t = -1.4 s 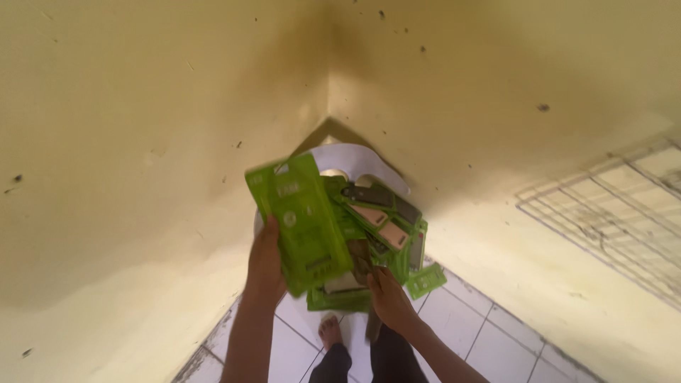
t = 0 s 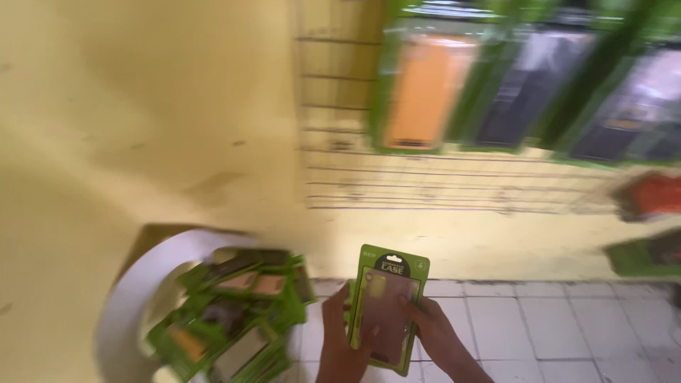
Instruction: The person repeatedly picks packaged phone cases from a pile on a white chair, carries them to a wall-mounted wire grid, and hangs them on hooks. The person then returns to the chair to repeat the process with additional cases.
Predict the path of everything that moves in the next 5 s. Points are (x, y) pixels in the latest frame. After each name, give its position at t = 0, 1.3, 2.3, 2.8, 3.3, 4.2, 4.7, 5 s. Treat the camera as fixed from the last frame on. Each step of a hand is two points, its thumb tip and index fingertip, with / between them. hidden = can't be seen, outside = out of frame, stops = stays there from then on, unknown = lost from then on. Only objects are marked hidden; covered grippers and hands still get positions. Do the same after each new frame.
purple phone case in green package: (386, 311) outside outside outside outside hidden hidden hidden
left hand: (370, 328)/(347, 282) (672, 113)/(655, 56) outside outside outside (251, 273)/(233, 265) (178, 312)/(168, 307) (183, 296)/(175, 292)
right hand: (405, 300)/(394, 308) outside outside outside outside (292, 228)/(280, 213) (217, 261)/(212, 252) (222, 250)/(212, 238)

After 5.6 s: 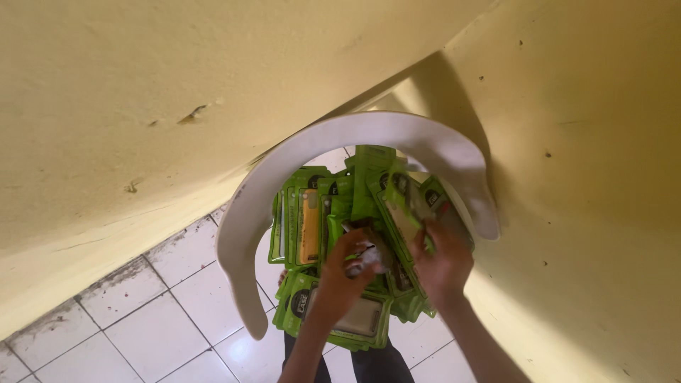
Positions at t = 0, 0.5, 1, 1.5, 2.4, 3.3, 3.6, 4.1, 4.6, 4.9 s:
dark gray phone case in green package: (413, 218) (310, 274) (344, 282) (391, 247) (393, 187) (391, 229) (365, 198) (338, 191) (320, 328) (326, 336)
gray-brown cloth: (365, 253) (368, 249) (423, 261) (428, 212) (471, 241) (431, 187) (397, 287) (404, 332) (400, 249) (405, 259)
left hand: (372, 264)/(360, 236) (306, 288)/(307, 279) (303, 299)/(323, 288) (369, 287)/(428, 266) (375, 215)/(355, 161) (400, 203)/(471, 203) (340, 174)/(426, 183) (311, 176)/(368, 178) (287, 352)/(324, 344) (303, 356)/(337, 347)
right hand: (422, 232)/(424, 224) (369, 270)/(391, 245) (445, 298)/(467, 267) outside/(483, 349) (475, 308)/(484, 264) (494, 339)/(502, 239) outside outside/(400, 350) (397, 282)/(399, 265) (391, 311)/(394, 291)

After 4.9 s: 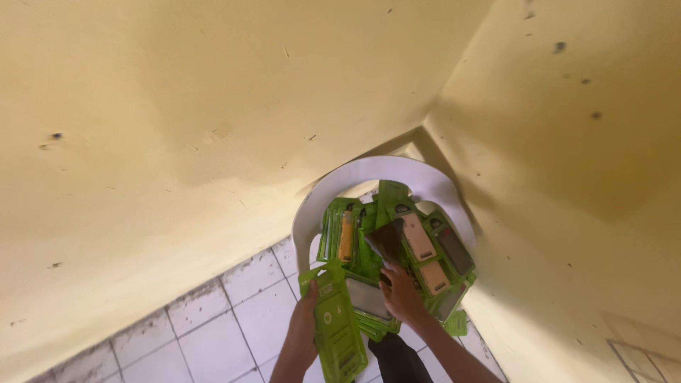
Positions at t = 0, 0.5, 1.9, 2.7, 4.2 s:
dark gray phone case in green package: (335, 322) (411, 320) hidden hidden hidden
gray-brown cloth: (388, 245) (377, 225) stops
left hand: (312, 284)/(335, 286) (397, 275)/(409, 262) unknown
right hand: (380, 283)/(382, 270) (408, 322)/(417, 302) unknown

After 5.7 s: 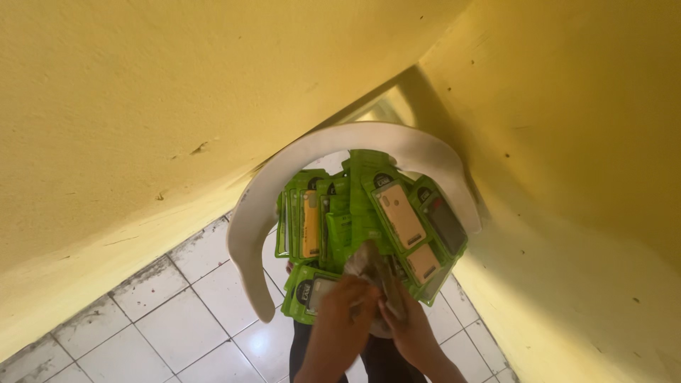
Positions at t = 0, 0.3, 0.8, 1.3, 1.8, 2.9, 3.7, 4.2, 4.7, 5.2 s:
red Manchester United phone case in green package: (365, 189) (365, 189) (365, 189) (365, 189) (360, 179) (348, 293) (356, 297) (360, 298) (358, 268) (334, 220)
gray-brown cloth: (375, 277) (429, 299) (455, 317) (451, 317) (434, 309) (419, 319) outside hidden outside outside
left hand: (372, 299)/(374, 288) (378, 227)/(368, 224) (376, 227)/(374, 228) (360, 190)/(347, 162) (342, 188)/(342, 171) (317, 300)/(339, 272) (328, 372)/(337, 317) (327, 360)/(361, 326) (314, 309)/(371, 297) (291, 266)/(342, 243)
right hand: (379, 301)/(387, 272) (442, 308)/(436, 296) (463, 325)/(467, 308) (459, 320)/(463, 301) (442, 320)/(447, 298) (410, 314)/(417, 280) (445, 361)/(427, 324) outside/(373, 381) outside outside

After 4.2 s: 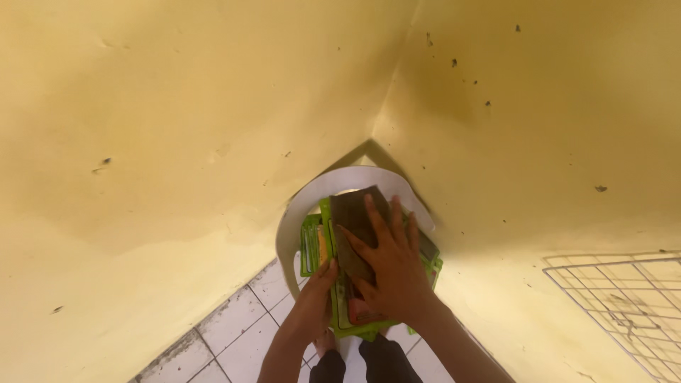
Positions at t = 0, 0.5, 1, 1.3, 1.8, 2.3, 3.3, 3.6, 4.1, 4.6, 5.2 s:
red Manchester United phone case in green package: (356, 271) (359, 255) (350, 230) (415, 262) (390, 264) (367, 244) (324, 303) (332, 323) (420, 304) outside outside
gray-brown cloth: (364, 229) (360, 249) (390, 328) (401, 249) (427, 220) (370, 220) (384, 299) (366, 296) (357, 291) stops
left hand: (334, 266)/(350, 258) (324, 246)/(349, 239) (310, 220)/(329, 212) (380, 256)/(387, 233) (359, 246)/(368, 246) (331, 218)/(360, 216) (297, 300)/(317, 303) (308, 324)/(320, 325) (405, 320)/(391, 286) outside/(505, 348) outside
right hand: (354, 275)/(339, 228) (349, 302)/(335, 263) (407, 310)/(402, 293) (397, 282)/(410, 246) (427, 245)/(432, 210) (353, 268)/(351, 231) (383, 302)/(389, 294) (367, 310)/(382, 286) (407, 331)/(398, 321) outside outside

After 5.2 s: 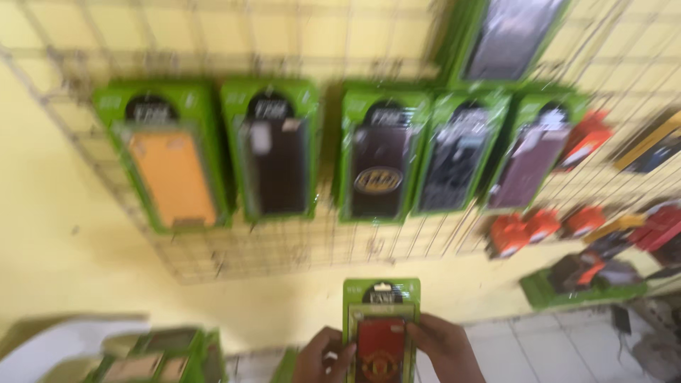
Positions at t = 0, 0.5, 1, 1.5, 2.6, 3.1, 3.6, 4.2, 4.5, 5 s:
red Manchester United phone case in green package: (381, 340) (515, 167) (597, 34) (577, 25) hidden hidden hidden hidden hidden hidden
peach phone case in green package: (130, 368) (130, 368) (130, 368) (130, 368) (130, 368) (130, 368) (130, 368) (120, 381) outside outside
left hand: (350, 346)/(345, 341) (466, 164)/(456, 160) (564, 20)/(553, 23) (549, 16)/(533, 19) outside outside outside outside outside outside
right hand: (413, 331)/(404, 318) (568, 158)/(554, 136) outside/(637, 3) outside/(614, 14) (354, 351)/(343, 341) outside outside/(140, 379) outside outside outside

